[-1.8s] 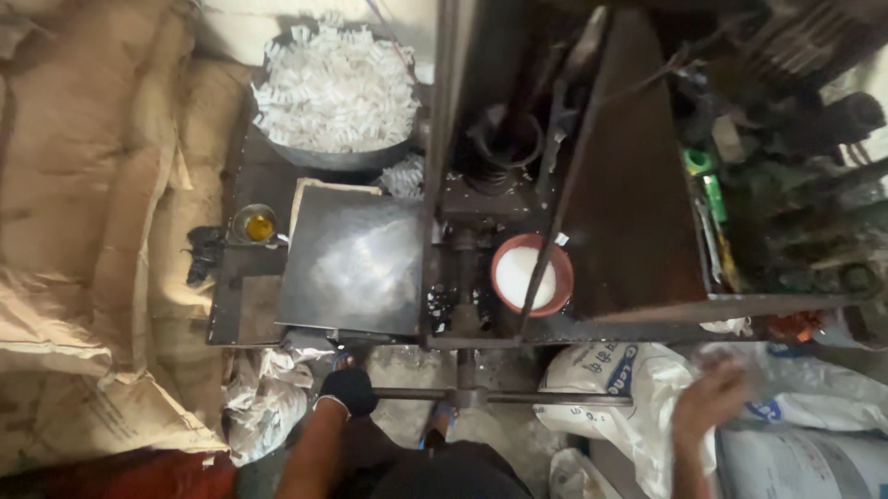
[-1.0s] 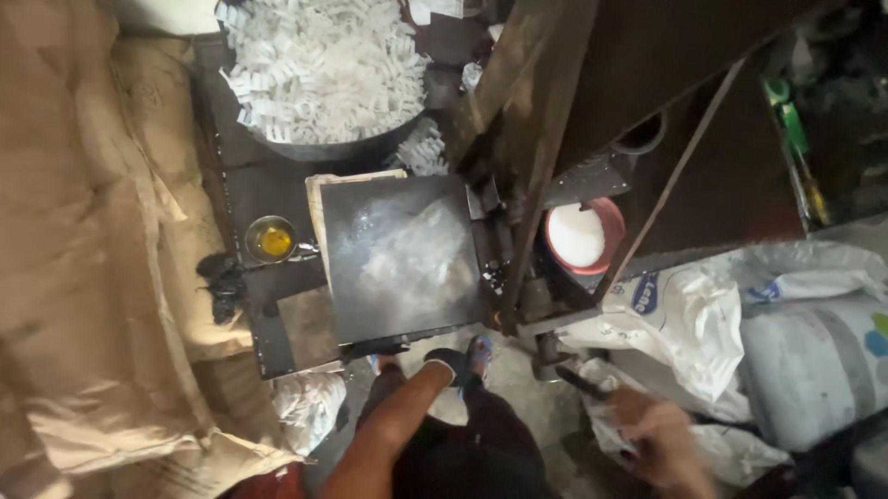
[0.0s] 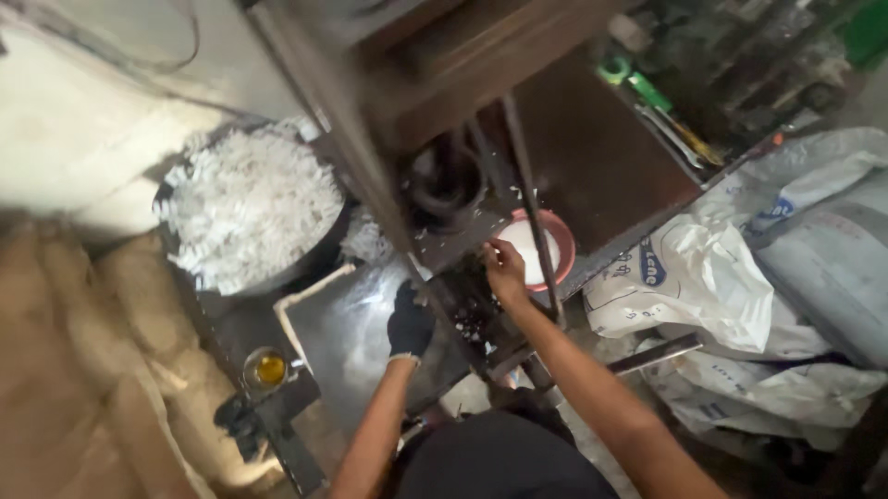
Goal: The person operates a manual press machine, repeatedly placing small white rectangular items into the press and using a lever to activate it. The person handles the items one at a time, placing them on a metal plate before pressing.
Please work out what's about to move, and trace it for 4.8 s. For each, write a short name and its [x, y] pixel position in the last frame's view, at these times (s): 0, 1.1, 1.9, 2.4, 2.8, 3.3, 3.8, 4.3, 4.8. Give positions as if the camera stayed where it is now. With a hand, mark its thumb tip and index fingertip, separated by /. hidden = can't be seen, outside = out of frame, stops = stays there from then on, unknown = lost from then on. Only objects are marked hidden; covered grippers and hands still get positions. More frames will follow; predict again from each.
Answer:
steel mold block with pins: hidden [355, 353] [353, 345] [353, 345] [361, 356] [372, 369] [360, 364] [405, 352] [391, 351]
flat steel mold half: hidden [375, 363] [395, 363] hidden hidden hidden hidden hidden hidden
left hand: [430, 302]/[409, 286] [352, 379]/[327, 371] [407, 378]/[389, 353] [418, 290]/[411, 277] [390, 288]/[389, 285] [394, 386]/[355, 348] [343, 335]/[357, 314] [415, 365]/[392, 315] [391, 375]/[380, 323]
right hand: [486, 247]/[485, 250] [408, 391]/[408, 362] [404, 388]/[406, 351] [489, 316]/[492, 310] [486, 317]/[491, 311] [489, 316]/[492, 312] [491, 316]/[493, 310] [489, 314]/[494, 311] [479, 332]/[481, 324]

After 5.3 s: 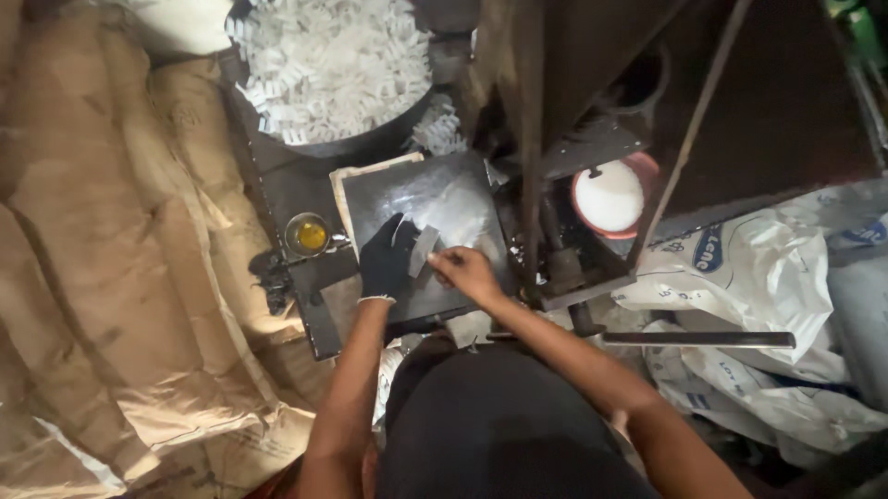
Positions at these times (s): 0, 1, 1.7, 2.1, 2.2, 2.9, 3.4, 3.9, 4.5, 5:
steel mold block with pins: [422, 251] [413, 246] [409, 261] [412, 250] [412, 248] [412, 248] [412, 248] [426, 230] [491, 164] hidden
flat steel mold half: hidden hidden hidden hidden hidden [496, 196] [449, 261] [437, 238] [498, 170] hidden
left hand: [409, 226]/[402, 216] [387, 271]/[375, 248] [420, 277]/[400, 267] [425, 287]/[410, 282] [451, 290]/[443, 284] [501, 207]/[490, 194] [414, 288]/[401, 273] [439, 260]/[405, 227] [501, 182]/[468, 150] [519, 173]/[503, 155]
right hand: [434, 259]/[436, 261] [446, 203]/[442, 211] [425, 246]/[401, 236] [446, 280]/[438, 268] [488, 290]/[487, 282] [565, 254]/[569, 249] [448, 270]/[463, 237] [457, 262]/[457, 247] [575, 232]/[581, 229] [577, 229]/[583, 233]

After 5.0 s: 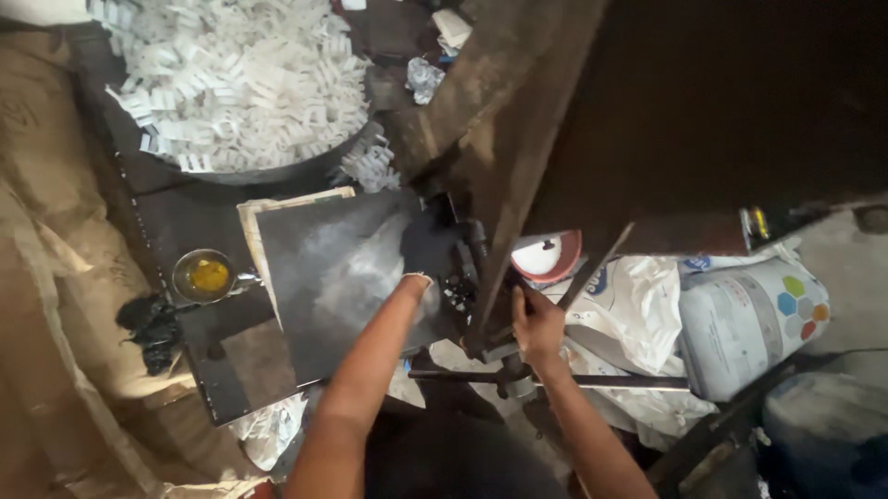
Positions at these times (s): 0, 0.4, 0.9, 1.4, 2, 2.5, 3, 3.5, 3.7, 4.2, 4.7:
steel T-bar screw handle: [516, 377] [516, 377] [523, 387] [519, 378] [522, 391] [569, 406] stops
long dark control lever: hidden hidden hidden hidden hidden outside outside [875, 147] [870, 147] [863, 147] [853, 151]
left hand: [465, 226]/[449, 204] [416, 255]/[418, 249] [389, 335]/[392, 328] [436, 407]/[419, 390] [422, 421]/[407, 417] [502, 299]/[505, 305] [492, 306]/[498, 308] [509, 311]/[508, 313] [505, 309]/[505, 313] [509, 306]/[510, 311] [508, 305]/[509, 307]
right hand: [520, 289]/[524, 291] [541, 335]/[544, 334] [479, 361]/[474, 362] [642, 373]/[630, 356] [650, 302]/[650, 322] [840, 266]/[841, 260] outside outside outside stops

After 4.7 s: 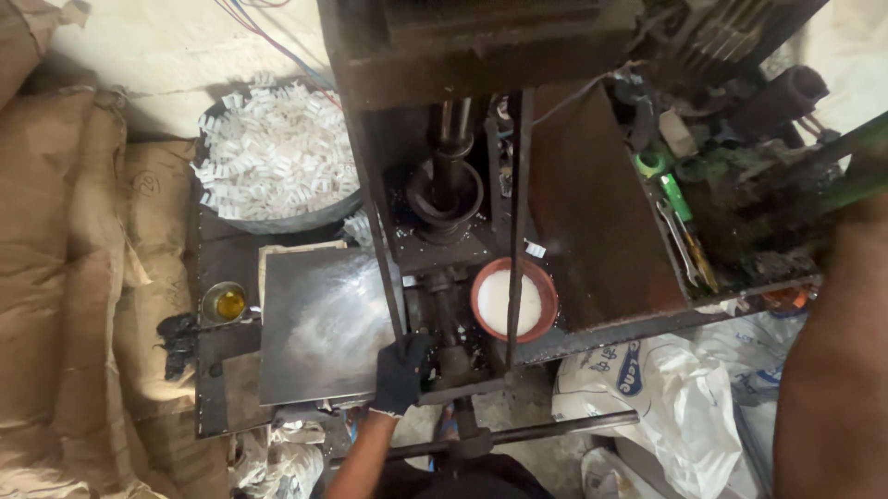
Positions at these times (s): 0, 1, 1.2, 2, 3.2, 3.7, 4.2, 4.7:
steel T-bar screw handle: [469, 444] [473, 440] [473, 438] [477, 425] [487, 429] stops
steel mold block with pins: hidden hidden hidden hidden hidden [389, 256] [320, 302] [319, 302]
flat steel mold half: hidden hidden hidden hidden hidden [396, 258] [331, 311] [331, 317]
left hand: [425, 334]/[433, 340] [382, 467]/[366, 464] [375, 464]/[361, 463] [390, 436]/[383, 431] [420, 275]/[404, 257] [396, 270]/[381, 244] [316, 325]/[290, 308] [300, 362]/[303, 355]

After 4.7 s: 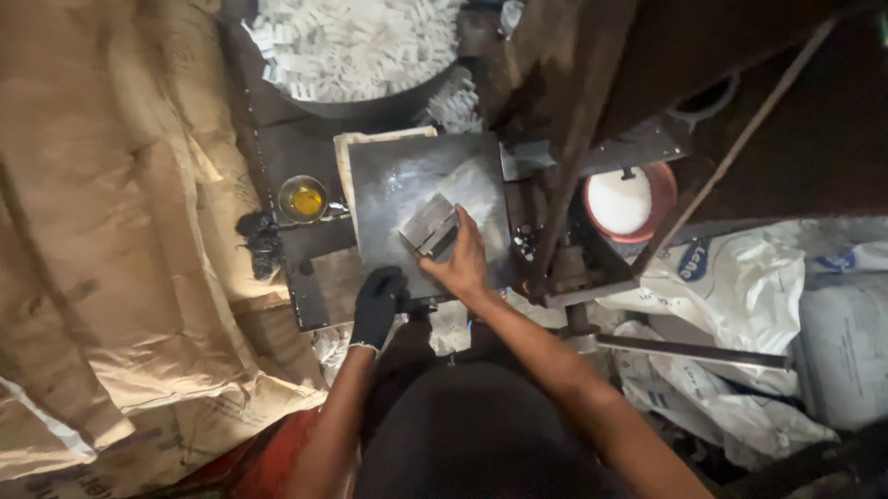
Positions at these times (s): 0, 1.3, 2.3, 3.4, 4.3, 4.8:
steel mold block with pins: [426, 223] hidden [457, 245] [452, 244] [426, 227] [418, 235]
white molded plastic piece: hidden hidden [477, 228] hidden [440, 246] [450, 185]
left hand: [400, 283]/[400, 276] [488, 169]/[481, 164] [455, 213]/[473, 201] [432, 270]/[437, 208] [397, 208]/[401, 203] [386, 260]/[378, 242]
right hand: [422, 261]/[462, 208] [582, 248]/[585, 242] [575, 251]/[578, 246] [532, 283]/[534, 274] [452, 256]/[450, 256] [469, 199]/[463, 203]

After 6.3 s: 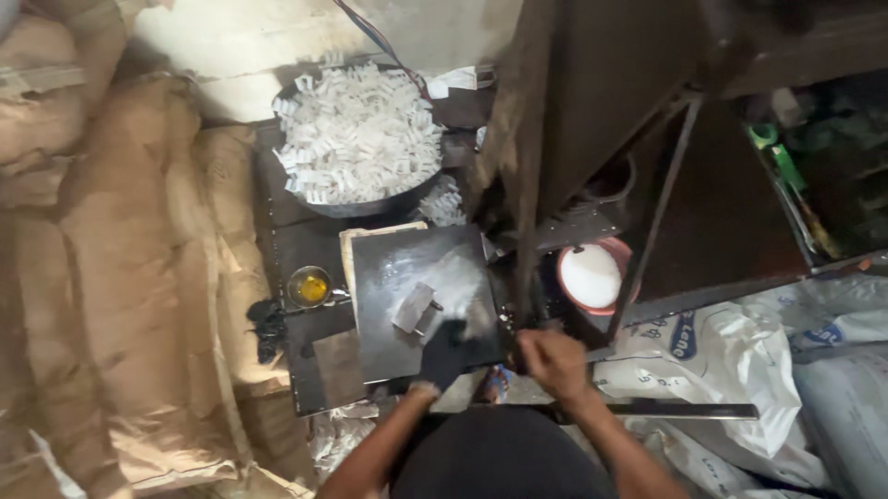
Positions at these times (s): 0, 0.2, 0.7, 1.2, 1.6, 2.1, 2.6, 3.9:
steel T-bar screw handle: [604, 408] [604, 408] [604, 408] [604, 408] [604, 408] [604, 408] [604, 408] [565, 400]
steel mold block with pins: [413, 308] [413, 308] [413, 308] [409, 298] [422, 299] [485, 243] hidden hidden
flat steel mold half: hidden [496, 263] [475, 285] [445, 310] [435, 305] [492, 251] hidden hidden
left hand: [476, 340]/[464, 325] [501, 270]/[489, 257] [469, 301]/[461, 283] [389, 317]/[381, 302] [434, 319]/[405, 290] [490, 260]/[472, 231] [509, 247]/[488, 231] [451, 337]/[455, 339]
right hand: [521, 337]/[522, 334] [558, 316]/[562, 319] [540, 331]/[543, 330] [432, 320]/[455, 293] [457, 328]/[455, 313] [570, 298]/[573, 292] [569, 302]/[572, 306] [528, 368]/[517, 378]

